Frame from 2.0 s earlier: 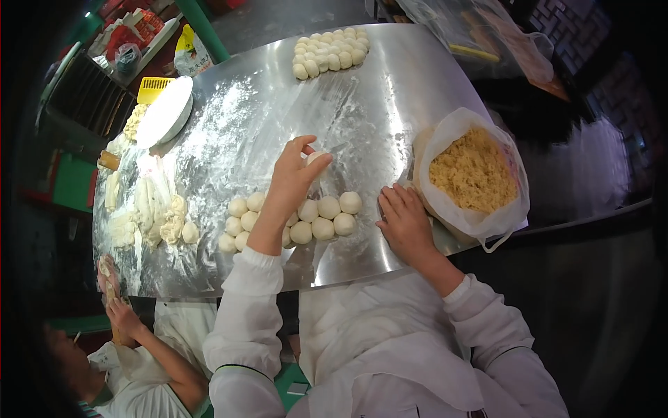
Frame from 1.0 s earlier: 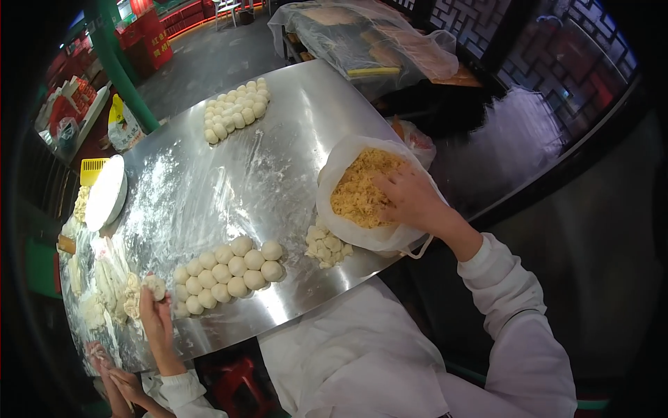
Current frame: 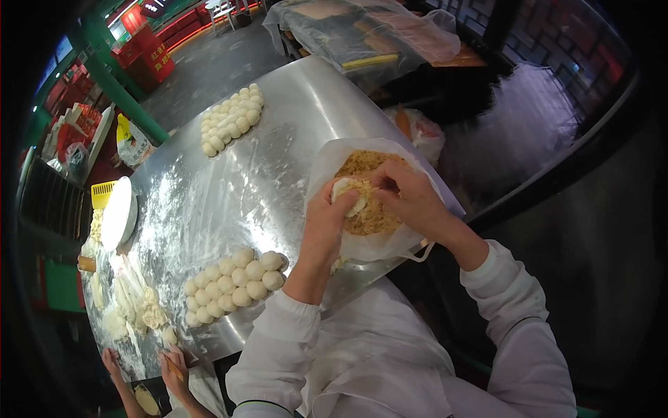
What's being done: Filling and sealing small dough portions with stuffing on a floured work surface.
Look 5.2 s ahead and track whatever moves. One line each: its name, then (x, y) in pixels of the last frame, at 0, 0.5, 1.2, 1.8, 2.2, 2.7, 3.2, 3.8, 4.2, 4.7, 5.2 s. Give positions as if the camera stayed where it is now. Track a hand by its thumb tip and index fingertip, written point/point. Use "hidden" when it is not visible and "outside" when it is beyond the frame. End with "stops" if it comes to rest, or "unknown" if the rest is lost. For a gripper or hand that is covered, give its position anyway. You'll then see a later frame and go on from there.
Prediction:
white dough portion: (348, 196) (352, 198) (353, 212) (326, 237) (256, 277) (268, 304) (240, 252) (258, 249) stops
white dough portion: hidden (171, 310) (171, 310) (171, 310) (171, 310) (171, 310) (171, 310) (171, 310) (177, 307) (209, 273) (366, 202)
left hand: (355, 191)/(362, 179) (347, 195)/(359, 179) (350, 203)/(361, 193) (313, 225)/(352, 236) (237, 254)/(266, 220) (246, 267)/(286, 269) (231, 238)/(249, 233) (187, 265)/(189, 257) (179, 312)/(170, 301) (208, 275)/(211, 257) (362, 192)/(377, 188)
right hand: (376, 198)/(376, 186) (357, 212)/(353, 173) (357, 207)/(350, 191) (323, 230)/(332, 221) (255, 264)/(247, 240) (269, 288)/(271, 277) (318, 260)/(311, 250) (317, 271)/(307, 251) (317, 276)/(300, 260) (403, 216)/(398, 201) (389, 194)/(388, 181)

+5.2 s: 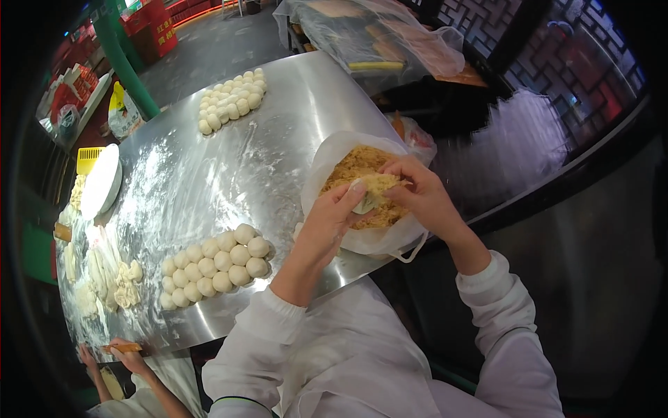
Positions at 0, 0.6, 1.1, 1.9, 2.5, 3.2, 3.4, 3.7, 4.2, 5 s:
white dough portion: (364, 195) (343, 193) (358, 197) (332, 192) (297, 221) (256, 264) (259, 215) (255, 230) (262, 228) (262, 228)
white dough portion: (136, 272) (136, 272) (136, 272) (136, 272) (136, 272) (136, 272) (136, 272) (136, 272) (142, 273) (289, 207)
left hand: (363, 185)/(375, 184) (345, 191)/(352, 180) (348, 195)/(363, 183) (338, 193)/(347, 194) (266, 213)/(305, 220) (222, 232)/(260, 216) (188, 262)/(210, 241) (128, 292)/(129, 280) (144, 273)/(134, 262) (299, 207)/(303, 191)
right hand: (386, 191)/(387, 178) (384, 200)/(382, 185) (352, 215)/(355, 175) (328, 204)/(328, 178) (283, 226)/(291, 220) (255, 269)/(235, 239) (258, 229)/(253, 206) (262, 221)/(268, 210) (328, 228)/(329, 210) (367, 196)/(364, 185)

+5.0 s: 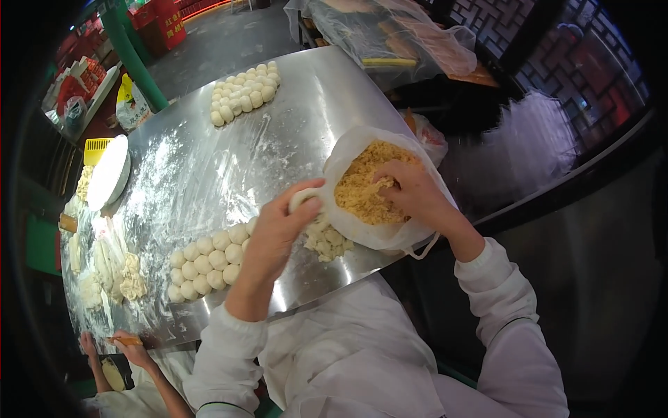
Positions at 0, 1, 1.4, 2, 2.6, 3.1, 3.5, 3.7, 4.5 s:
white dough portion: (305, 201) (357, 186) (267, 187) (253, 248) (289, 234) (295, 243) (282, 254) (290, 252) (264, 264)
left hand: (316, 201)/(319, 185) (362, 184)/(368, 170) (260, 184)/(274, 163) (233, 241)/(251, 225) (277, 249)/(291, 236) (287, 246)/(298, 246) (268, 249)/(281, 243) (270, 250)/(291, 247) (253, 262)/(281, 237)
right hand: (382, 192)/(379, 181) (403, 185)/(399, 175) (319, 304)/(303, 287) (315, 287)/(304, 247) (280, 251)/(272, 227) (279, 246)/(270, 231) (278, 264)/(269, 245) (286, 261)/(279, 243) (269, 257)/(256, 213)

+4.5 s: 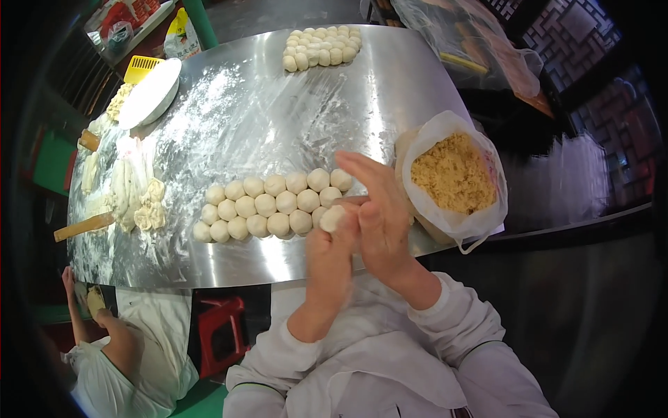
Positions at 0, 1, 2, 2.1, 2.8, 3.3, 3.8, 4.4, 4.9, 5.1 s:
white dough portion: (333, 218) (212, 168) (225, 176) stops
white dough portion: (155, 189) (155, 189) (152, 193) (170, 190) (468, 172) (454, 168) (454, 170) (461, 173) (447, 181) (455, 187)
left hand: (329, 213)/(356, 195) (210, 151)/(215, 144) (157, 214)/(153, 205) (168, 191)/(170, 186) (448, 168)/(445, 168) (443, 171)/(442, 164) (435, 169)/(438, 158) (438, 171)/(446, 163) (428, 181)/(437, 182) (433, 163)/(454, 181)
right hand: (374, 208)/(350, 161) (377, 221)/(369, 206) (449, 181)/(453, 162) (447, 181)/(450, 160) (445, 202)/(445, 193) (451, 180)/(452, 167) (455, 175)/(458, 169) (438, 189)/(448, 154) (440, 180)/(441, 171) (434, 185)/(438, 167)

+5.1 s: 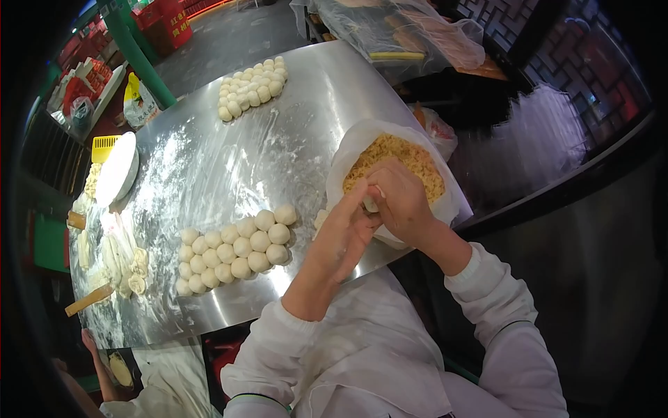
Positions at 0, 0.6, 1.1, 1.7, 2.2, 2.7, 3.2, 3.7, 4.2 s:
white dough portion: (371, 201) (310, 223) (238, 244) (200, 213) (201, 228) stops
white dough portion: hidden (138, 258) (138, 258) (138, 258) (138, 258) (138, 255) (188, 238) (367, 194) (364, 188)
left hand: (351, 180)/(380, 190) (280, 184)/(326, 166) (198, 232)/(238, 233) (176, 292)/(193, 272) (136, 264)/(131, 255) (136, 258)/(132, 250) (180, 228)/(189, 212) (376, 185)/(378, 180) (371, 190)/(374, 172)
right hand: (363, 199)/(364, 180) (306, 217)/(304, 177) (261, 248)/(257, 218) (208, 222)/(202, 209) (226, 247)/(217, 225) (430, 182)/(431, 172) (411, 182)/(401, 163) (404, 191)/(401, 177) (403, 184)/(399, 168)

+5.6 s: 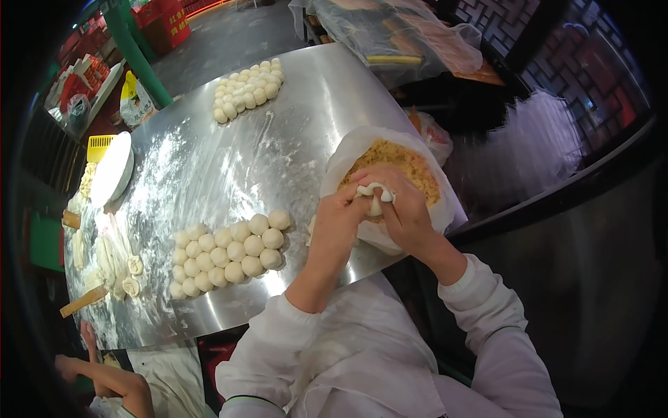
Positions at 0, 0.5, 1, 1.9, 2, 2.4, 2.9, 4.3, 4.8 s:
white dough portion: (375, 198) (372, 198) (353, 205) (280, 266) (274, 270) (211, 204) (211, 225) stops
white dough portion: (135, 264) (135, 264) (135, 264) (135, 264) (135, 264) (135, 264) hidden (370, 186) (380, 192)
left hand: (369, 197)/(381, 190) (357, 179)/(384, 182) (294, 172)/(327, 159) (263, 232)/(298, 247) (256, 239)/(291, 251) (217, 198)/(215, 185) (133, 265)/(133, 250) (374, 188)/(378, 177) (372, 190)/(385, 176)
right hand: (373, 192)/(364, 176) (365, 203)/(365, 183) (337, 206)/(340, 196) (282, 246)/(285, 241) (287, 236)/(290, 231) (317, 251)/(307, 235) (317, 249)/(304, 234) (396, 190)/(395, 179) (370, 214)/(376, 168)

